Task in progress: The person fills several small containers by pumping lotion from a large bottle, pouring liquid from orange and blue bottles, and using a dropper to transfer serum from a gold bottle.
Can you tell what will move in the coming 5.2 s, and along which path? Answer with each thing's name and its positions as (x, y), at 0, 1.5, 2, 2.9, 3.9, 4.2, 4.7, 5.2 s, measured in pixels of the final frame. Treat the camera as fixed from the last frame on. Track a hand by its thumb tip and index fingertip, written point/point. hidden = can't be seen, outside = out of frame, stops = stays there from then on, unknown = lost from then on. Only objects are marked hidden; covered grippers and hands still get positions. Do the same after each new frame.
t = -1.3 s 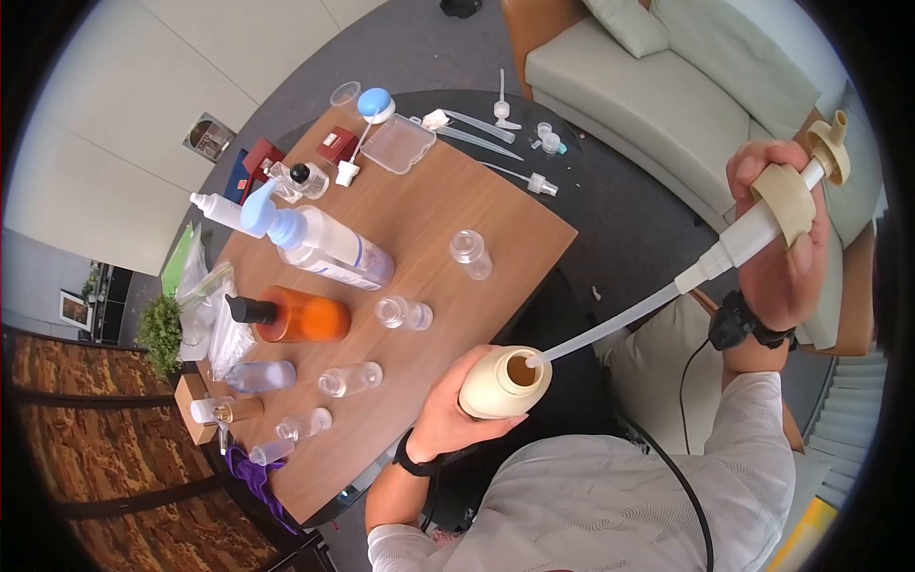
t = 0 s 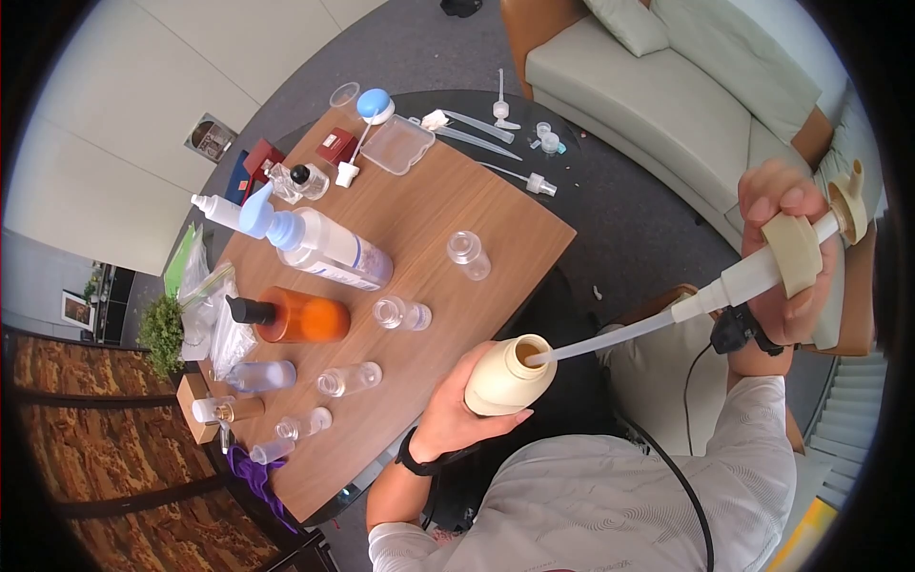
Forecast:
large cream bottle: (506, 378) (439, 337) (441, 334) (439, 332) (433, 327) (432, 327) (428, 334) (427, 324)
cream pump with dip tube: (776, 262) (683, 159) (678, 165) stops
left hand: (525, 416)/(510, 346) (475, 378)/(411, 326) (477, 372)/(411, 330) (481, 369)/(410, 332) (469, 368)/(403, 317) (467, 370)/(402, 313) (460, 379)/(395, 321) (463, 367)/(398, 311)
right hand: (793, 353)/(772, 185) (712, 154)/(676, 125) (704, 155)/(673, 133) (703, 158)/(672, 139) (701, 159)/(675, 143) stops

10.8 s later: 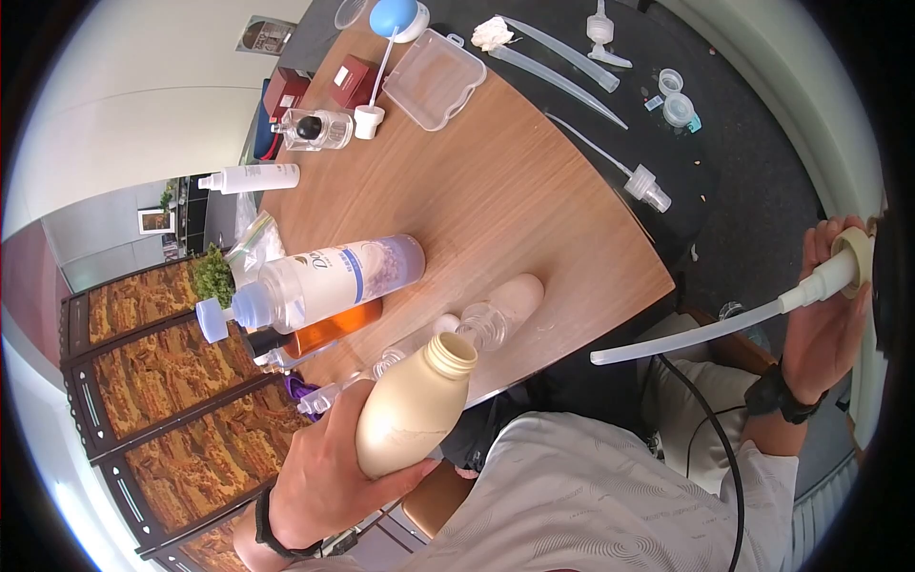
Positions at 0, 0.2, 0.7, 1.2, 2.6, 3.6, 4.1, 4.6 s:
large cream bottle: hidden (413, 408) (412, 408) (412, 407) (418, 404) (427, 483) (422, 491) (419, 495)
cream pump with dip tube: hidden (833, 274) (833, 274) (834, 273) (833, 272) (851, 423) outside (399, 535)

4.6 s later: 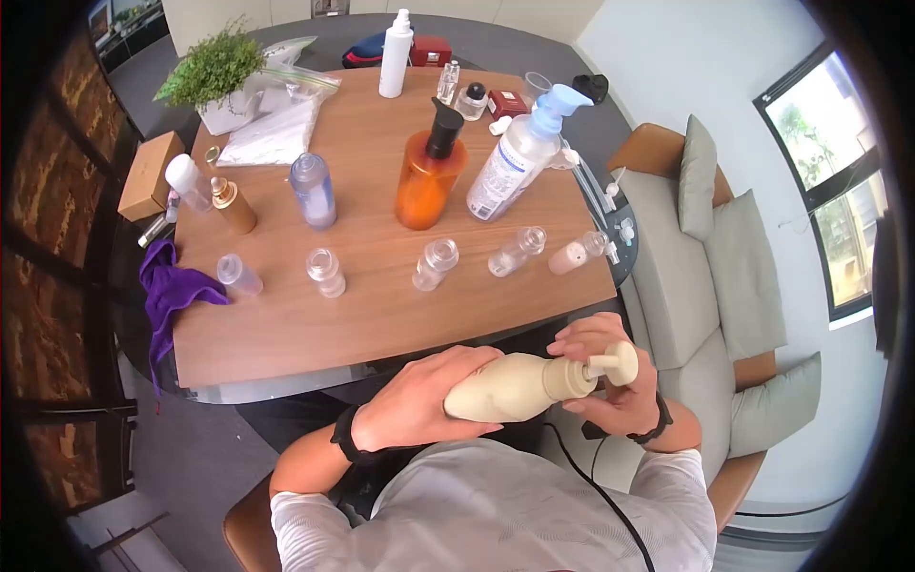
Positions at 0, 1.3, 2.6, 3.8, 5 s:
large cream bottle: (502, 389) (491, 364) (502, 381) hidden (514, 368)
cream pump with dip tube: (580, 375) (559, 351) (559, 356) (558, 349) (571, 340)
left hand: (494, 427)/(503, 355) (472, 396)/(477, 326) (484, 423)/(498, 345) unknown
right hand: (555, 407)/(559, 356) (533, 398)/(542, 324) (541, 412)/(529, 318) (549, 414)/(547, 318) (548, 386)/(547, 313)

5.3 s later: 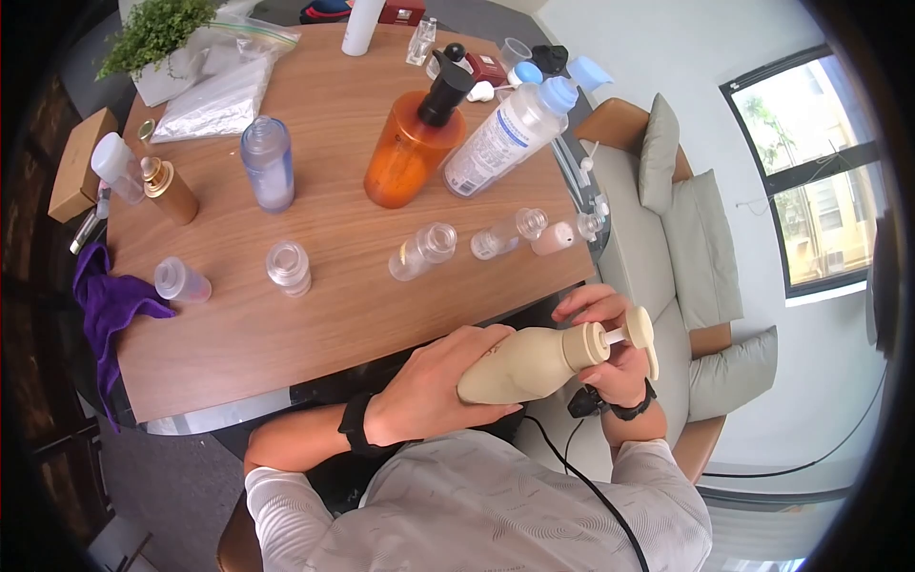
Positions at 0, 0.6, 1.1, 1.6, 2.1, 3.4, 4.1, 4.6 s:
large cream bottle: (518, 366) (522, 367) (524, 365) (605, 344) (629, 139) (600, 155) stops
cream pump with dip tube: (599, 342) (601, 350) (603, 347) (724, 295) (699, 117) (648, 122) stops
small clear travel bottle: (563, 235) (563, 235) (563, 235) (563, 235) (563, 235) (585, 234) (595, 228) (671, 236)
left hand: (512, 412)/(513, 334) (512, 407)/(513, 335) (514, 405)/(516, 332) (515, 403)/(519, 337) (509, 414)/(472, 412) (502, 410)/(524, 391) (501, 413)/(524, 392) (505, 424)/(485, 414)
right hand: (573, 388)/(573, 315) (575, 394)/(575, 322) (561, 398)/(572, 310) (638, 374)/(648, 284) (642, 148)/(649, 109) (586, 250)/(590, 214) (565, 242)/(577, 227) (592, 230)/(593, 195)

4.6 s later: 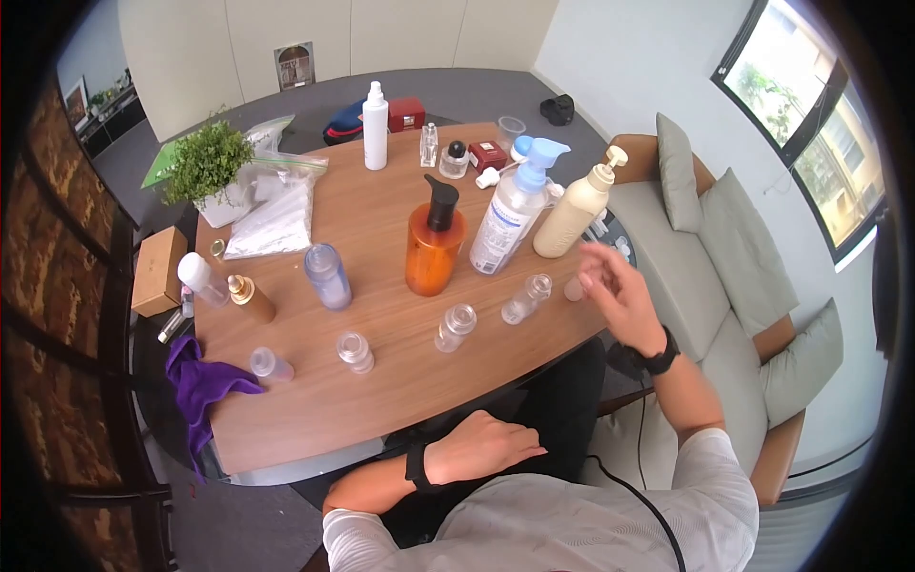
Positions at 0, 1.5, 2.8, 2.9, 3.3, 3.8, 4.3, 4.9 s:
large clear Dove bottle: (506, 223) (537, 414) (537, 410) stops
light blue pump with dip tube: (536, 167) (591, 382) (587, 366) (586, 363) (589, 364) (593, 364) (595, 362) (625, 351)
left hand: (541, 454)/(524, 449) (544, 453)/(522, 384) (545, 453)/(532, 383) (545, 450)/(532, 382) (544, 447)/(531, 382) (544, 442)/(534, 381) stops
right hand: (585, 279)/(581, 249) (548, 453)/(539, 370) (591, 410)/(562, 338) (593, 404)/(567, 332) (590, 400)/(572, 326) (578, 399)/(565, 331) (586, 404)/(574, 348) (611, 385)/(607, 333)

